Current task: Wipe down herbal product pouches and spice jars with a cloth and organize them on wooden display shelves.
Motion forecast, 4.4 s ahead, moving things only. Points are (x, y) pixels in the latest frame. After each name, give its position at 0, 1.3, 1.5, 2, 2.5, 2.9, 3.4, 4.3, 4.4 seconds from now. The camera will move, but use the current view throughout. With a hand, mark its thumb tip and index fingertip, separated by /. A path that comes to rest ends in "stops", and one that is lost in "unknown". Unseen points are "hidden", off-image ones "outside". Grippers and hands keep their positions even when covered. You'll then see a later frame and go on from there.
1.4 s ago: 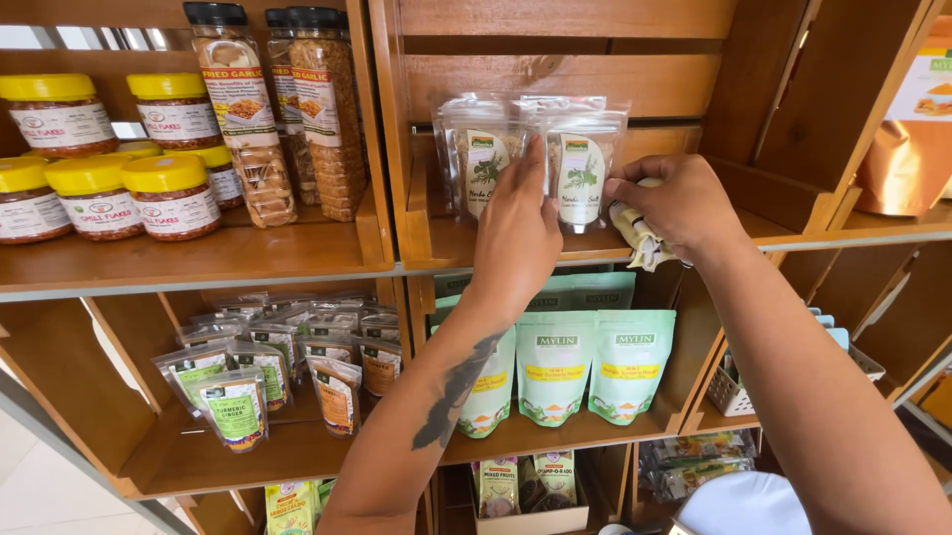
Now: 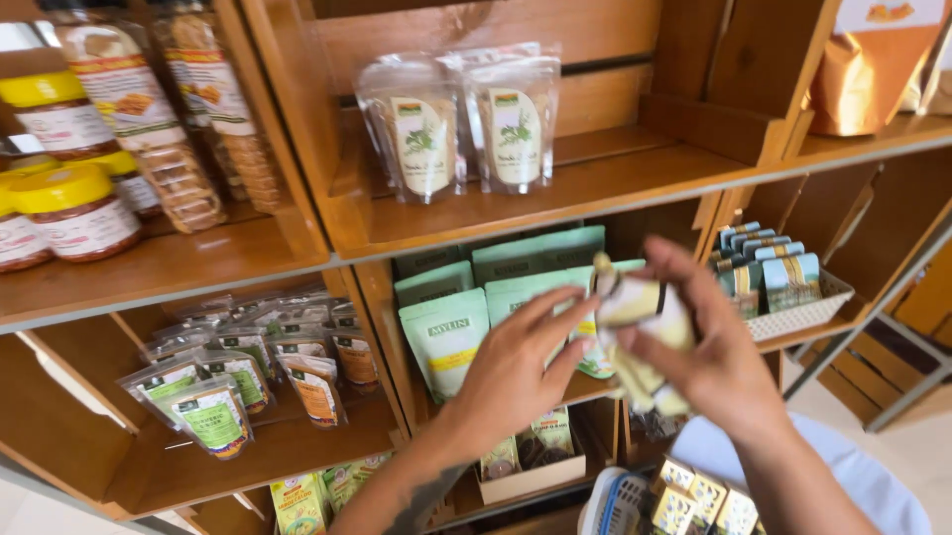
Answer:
yellow striped cloth: (643, 334) outside outside outside outside outside outside (790, 466) (731, 468)
clear Herbs & Salt pouch: hidden outside outside outside outside outside outside (678, 471) (661, 464)
left hand: (583, 342)/(598, 295) outside outside outside outside outside (716, 505)/(718, 505) (686, 492)/(690, 447) (667, 465)/(681, 456)
right hand: (625, 343)/(646, 248) outside outside outside outside outside (772, 534)/(769, 523) (790, 472)/(807, 432) (710, 489)/(725, 444)

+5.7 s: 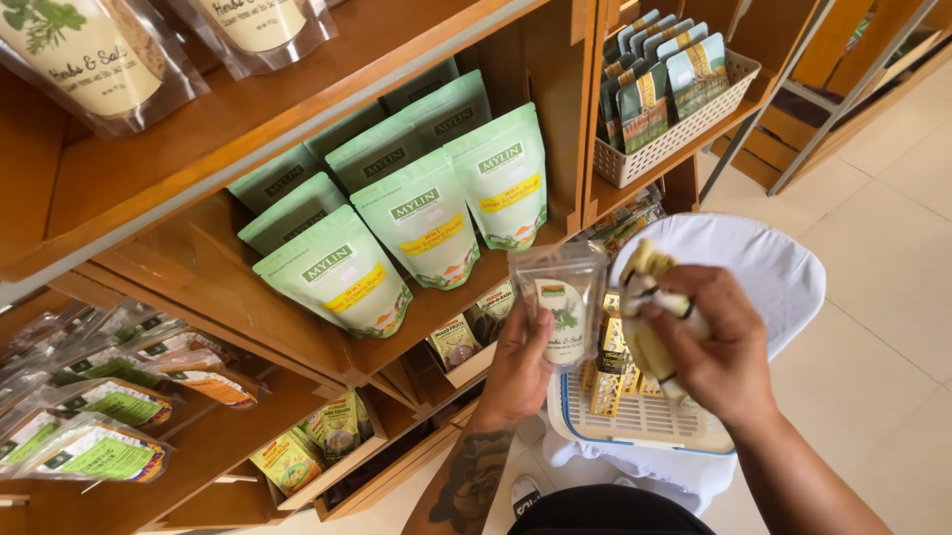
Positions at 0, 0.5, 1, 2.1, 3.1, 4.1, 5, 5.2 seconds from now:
yellow striped cloth: (654, 312) (637, 333) (637, 348) (663, 316) (580, 308) (597, 350) (605, 321) (558, 298)
clear Herbs & Salt pouch: (561, 305) (573, 323) (580, 336) (551, 319) (556, 349) (559, 312) (551, 278) (489, 224)
left hand: (542, 314)/(555, 282) (550, 328)/(560, 306) (563, 331)/(573, 329) (571, 367)/(570, 310) (599, 387)/(603, 345) (537, 316)/(556, 279) (511, 327)/(493, 275) (425, 311)/(407, 268)
right hand: (645, 312)/(653, 287) (634, 352)/(629, 327) (616, 324)/(616, 338) (668, 305)/(667, 259) (572, 349)/(556, 332) (564, 377)/(574, 340) (590, 299)/(588, 286) (537, 253)/(529, 237)

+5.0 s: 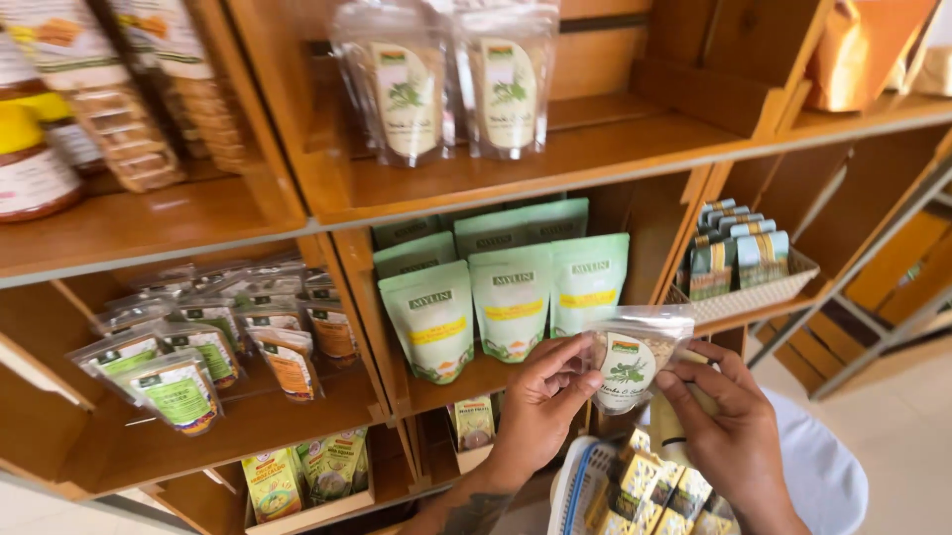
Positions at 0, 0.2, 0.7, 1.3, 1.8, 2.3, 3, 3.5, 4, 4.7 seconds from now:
yellow striped cloth: (672, 409) (651, 366) (540, 221) (487, 205) (480, 209) (480, 204) (583, 420) (665, 503) outside outside
clear Herbs & Salt pouch: (632, 361) (608, 295) (491, 112) (416, 115) (402, 99) (391, 90) (404, 149) stops
left hand: (599, 384)/(596, 338) (557, 338)/(553, 304) (399, 161)/(397, 136) (341, 171)/(300, 101) (386, 176)/(368, 126) (397, 178)/(380, 136) (554, 425)/(562, 376) (656, 493)/(656, 459) outside outside
right hand: (664, 386)/(662, 377) (644, 326)/(639, 315) (503, 155)/(513, 150) (448, 156)/(449, 142) (439, 157)/(437, 146) (450, 155)/(437, 128) (573, 405)/(576, 362) (656, 512)/(684, 474) outside outside

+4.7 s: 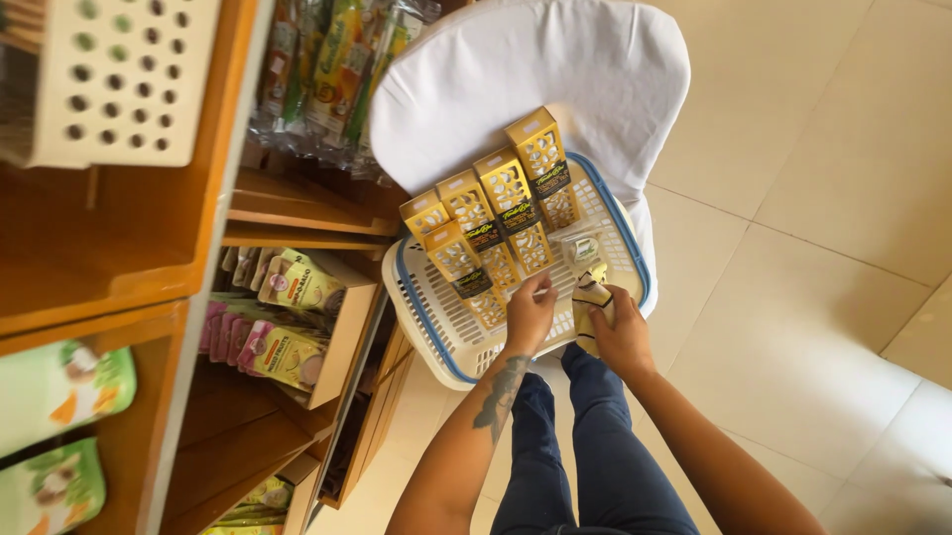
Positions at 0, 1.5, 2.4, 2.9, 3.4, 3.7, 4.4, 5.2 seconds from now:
yellow striped cloth: (592, 308) (593, 325) outside outside outside outside hidden hidden
clear Herbs & Salt pouch: (582, 250) (545, 280) (302, 496) outside outside outside hidden hidden
left hand: (556, 292)/(549, 275) (522, 280)/(523, 276) outside outside outside outside unknown
right hand: (590, 311)/(602, 289) (603, 313)/(602, 295) outside outside outside outside unknown

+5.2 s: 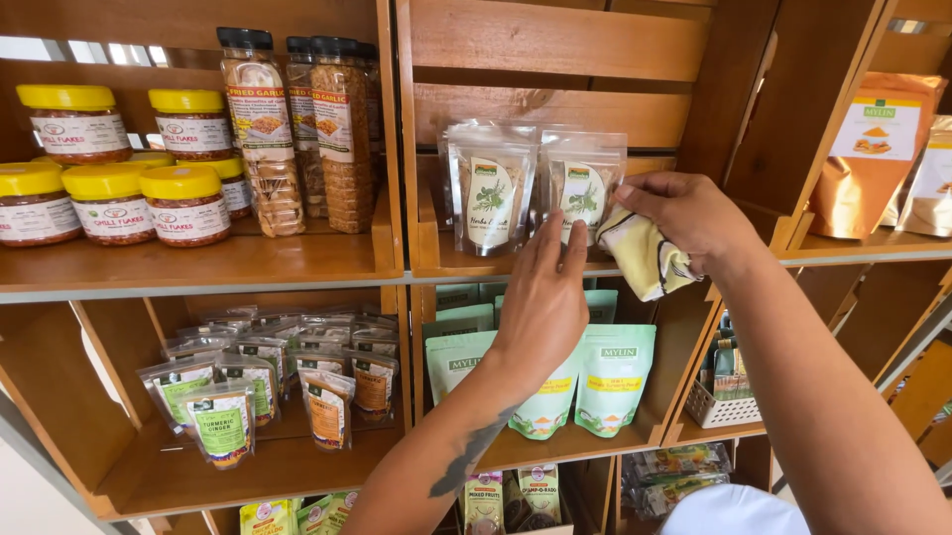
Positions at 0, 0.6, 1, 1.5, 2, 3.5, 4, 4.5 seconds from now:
yellow striped cloth: (646, 253) (651, 277) (655, 280) (673, 305) (712, 455) outside outside outside
clear Herbs & Salt pouch: (582, 190) (578, 195) (584, 197) (588, 222) stops
left hand: (572, 269)/(581, 225) (588, 279)/(587, 245) (591, 279)/(591, 246) (603, 300)/(595, 263) (656, 426)/(654, 394) outside outside outside
right hand: (626, 200)/(628, 193) (620, 225)/(615, 214) (630, 230)/(623, 219) (656, 245)/(645, 247) (711, 393)/(681, 387) outside outside outside

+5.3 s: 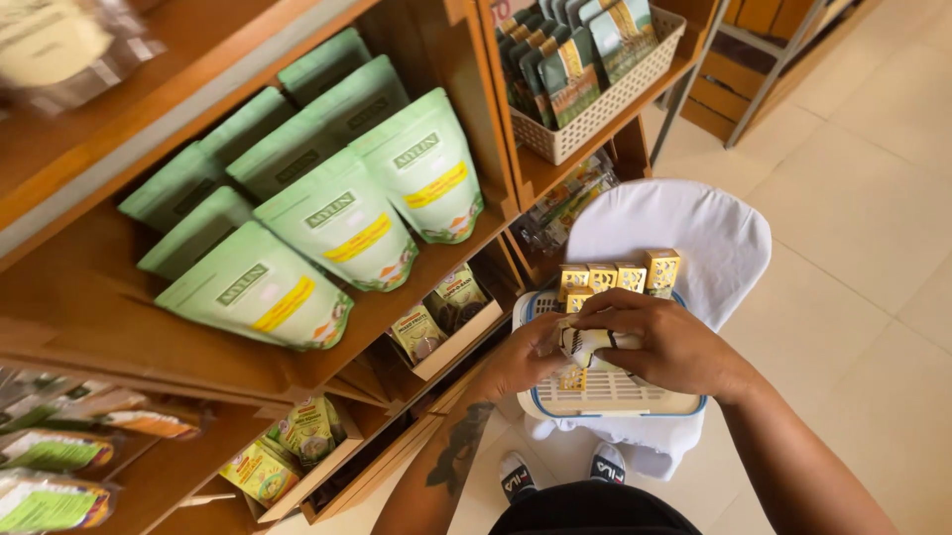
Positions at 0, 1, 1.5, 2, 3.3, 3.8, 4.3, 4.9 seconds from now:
yellow striped cloth: (592, 342) (541, 352) (519, 366) (556, 370) (540, 379) (542, 379) (547, 385) (607, 362)
clear Herbs & Salt pouch: (573, 339) (514, 307) (502, 313) (492, 324) (503, 327) (497, 340) (508, 329) (531, 326)
left hand: (569, 356)/(580, 327) (475, 313)/(510, 304) (476, 314)/(504, 293) (482, 323)/(492, 319) (492, 310)/(544, 280) (471, 322)/(540, 277) (497, 311)/(532, 293) (509, 322)/(504, 330)
right hand: (609, 352)/(578, 327) (541, 366)/(529, 337) (528, 397)/(514, 360) (537, 374)/(539, 348) (521, 387)/(536, 333) (535, 374)/(534, 341) (527, 392)/(545, 356) (586, 355)/(599, 338)

